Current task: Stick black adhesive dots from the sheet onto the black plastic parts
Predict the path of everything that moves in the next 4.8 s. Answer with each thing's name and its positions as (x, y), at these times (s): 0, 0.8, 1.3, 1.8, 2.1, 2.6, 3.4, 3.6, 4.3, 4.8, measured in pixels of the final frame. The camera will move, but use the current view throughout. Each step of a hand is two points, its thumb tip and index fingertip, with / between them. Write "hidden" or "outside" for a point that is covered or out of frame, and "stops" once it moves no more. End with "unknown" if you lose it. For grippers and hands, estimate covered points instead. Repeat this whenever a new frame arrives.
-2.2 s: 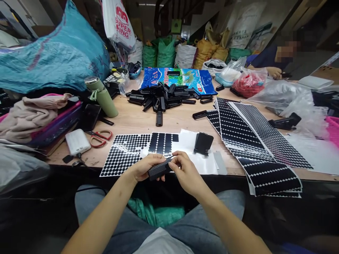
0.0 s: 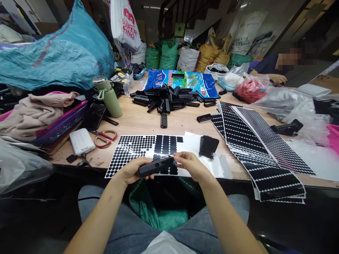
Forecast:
white sheet of black adhesive dots: (152, 152) (152, 152) (152, 152) (153, 155) (156, 156) (162, 154) (172, 151) stops
black plastic part: (157, 166) (161, 172) (161, 174) hidden hidden hidden hidden hidden hidden hidden
black plastic part: (164, 120) (164, 120) (164, 120) (164, 120) (164, 120) (164, 120) (158, 121) (153, 146) (158, 161) (158, 161)
black phone stand: (208, 146) (208, 146) (208, 146) (208, 146) (209, 145) (207, 142) (220, 142) stops
left hand: (154, 160)/(156, 165) (160, 165)/(160, 172) (160, 166)/(161, 173) (178, 199)/(181, 195) (161, 167)/(158, 158) (165, 165)/(162, 159) (159, 127)/(154, 119) (154, 148)/(152, 140) (162, 165)/(163, 156) (163, 165)/(163, 156)
right hand: (175, 155)/(176, 159) (178, 165)/(179, 168) (179, 167)/(179, 170) (211, 162)/(220, 159) (216, 159)/(219, 161) (217, 156)/(221, 157) (181, 144)/(180, 144) (170, 141)/(169, 143) (167, 157)/(168, 160) (169, 153)/(170, 154)

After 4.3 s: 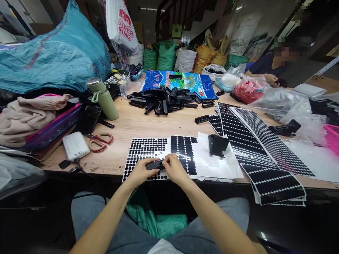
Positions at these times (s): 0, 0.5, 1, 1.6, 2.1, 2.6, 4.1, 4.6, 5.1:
black plastic part: (156, 165) (156, 165) (175, 163) (177, 162) (176, 163) (177, 163) hidden hidden hidden
pile of black plastic parts: (163, 99) (163, 99) (163, 99) (163, 99) (163, 99) (163, 99) hidden (160, 119) (160, 121)
left hand: (159, 169)/(160, 160) (160, 169)/(160, 160) (173, 168)/(173, 159) stops
right hand: (165, 161)/(165, 165) (167, 156)/(168, 158) unknown

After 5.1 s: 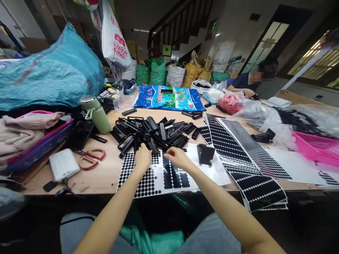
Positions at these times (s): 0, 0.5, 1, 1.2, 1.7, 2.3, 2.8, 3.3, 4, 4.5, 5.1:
black plastic part: hidden (135, 160) (163, 176) (163, 177) (162, 177) (166, 176) (167, 177) (168, 180) (167, 191) hidden hidden
black plastic part: hidden hidden hidden hidden hidden hidden hidden hidden hidden (131, 145) (145, 163)
left hand: (151, 151)/(145, 148) (135, 164)/(132, 160) (165, 182)/(165, 171) (166, 182)/(165, 171) (167, 181)/(166, 171) (166, 181)/(165, 170) (167, 184)/(167, 171) (168, 188)/(167, 174) (169, 197)/(168, 183) (136, 148)/(127, 142) (147, 170)/(153, 156)
right hand: (164, 153)/(165, 153) (160, 161)/(159, 162) (172, 170)/(172, 174) (171, 173)/(171, 176) (172, 166)/(173, 167) (186, 150)/(186, 151) (182, 172)/(185, 177) (183, 175)/(186, 180) (185, 180)/(189, 179) (157, 166)/(157, 165) (153, 159)/(154, 162)

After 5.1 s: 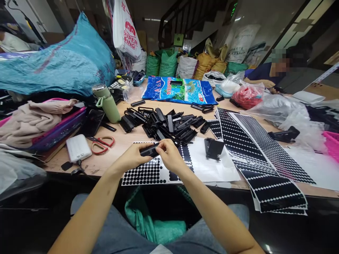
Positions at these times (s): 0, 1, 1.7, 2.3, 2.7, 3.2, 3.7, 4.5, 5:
black plastic part: (150, 150) (166, 152) (168, 163) (168, 165) (169, 166) (158, 170) (162, 181) (162, 186) (163, 182)
black plastic part: hidden hidden hidden hidden hidden (157, 157) (165, 165) (169, 170) (165, 169)
left hand: (152, 157)/(159, 145) (164, 159)/(165, 148) (170, 169)/(173, 154) (172, 170)/(174, 156) (171, 170)/(173, 157) (155, 160)/(155, 154) (168, 167)/(166, 160) (163, 161)/(163, 167) (157, 162)/(158, 166)
right hand: (159, 147)/(159, 150) (192, 143)/(191, 141) (174, 163)/(174, 168) (176, 165)/(175, 170) (176, 165)/(177, 168) (169, 183)/(166, 185) (174, 173)/(173, 178) (173, 178)/(170, 183) (174, 175)/(181, 169)

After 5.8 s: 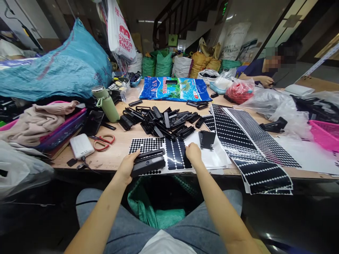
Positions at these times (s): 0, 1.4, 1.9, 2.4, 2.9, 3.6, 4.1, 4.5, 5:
black plastic part: (148, 167) (154, 167) (154, 168) (153, 167) (172, 210) hidden hidden hidden hidden
black plastic part: (149, 155) (158, 158) (158, 158) (156, 156) (179, 177) (171, 178) (164, 178) (159, 179) (159, 177)
left hand: (142, 149)/(143, 153) (150, 153)/(151, 155) (150, 154)/(150, 156) (148, 154)/(149, 155) (161, 191)/(167, 182) (151, 179)/(151, 180) (176, 196)/(176, 191) (154, 175)/(158, 179) (157, 168)/(157, 174)
right hand: (186, 146)/(186, 146) (167, 161)/(169, 165) (168, 162)/(168, 165) (169, 158)/(175, 157) (186, 174)/(186, 170) (158, 159)/(157, 159) (160, 158)/(160, 161) (167, 162)/(168, 166) (168, 170)/(167, 174)

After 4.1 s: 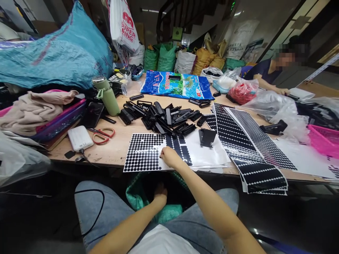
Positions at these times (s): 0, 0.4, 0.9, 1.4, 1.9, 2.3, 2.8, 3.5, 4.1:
black plastic part: (166, 175) (161, 175) (161, 173) (164, 169) (167, 162) (167, 157) (166, 159) (166, 160) hidden
left hand: (175, 193)/(175, 188) (156, 171)/(159, 176) (159, 164)/(159, 171) (160, 160)/(160, 166) (168, 167)/(166, 156) (168, 163)/(166, 152) (168, 166)/(169, 153) (172, 165)/(169, 154) unknown
right hand: (161, 155)/(161, 157) (171, 159)/(171, 162) (171, 167)/(170, 171) (174, 156)/(175, 155) (185, 146)/(186, 146) (178, 148)/(177, 151) (173, 157)/(173, 162) (172, 159)/(173, 162) (179, 154)/(183, 153)

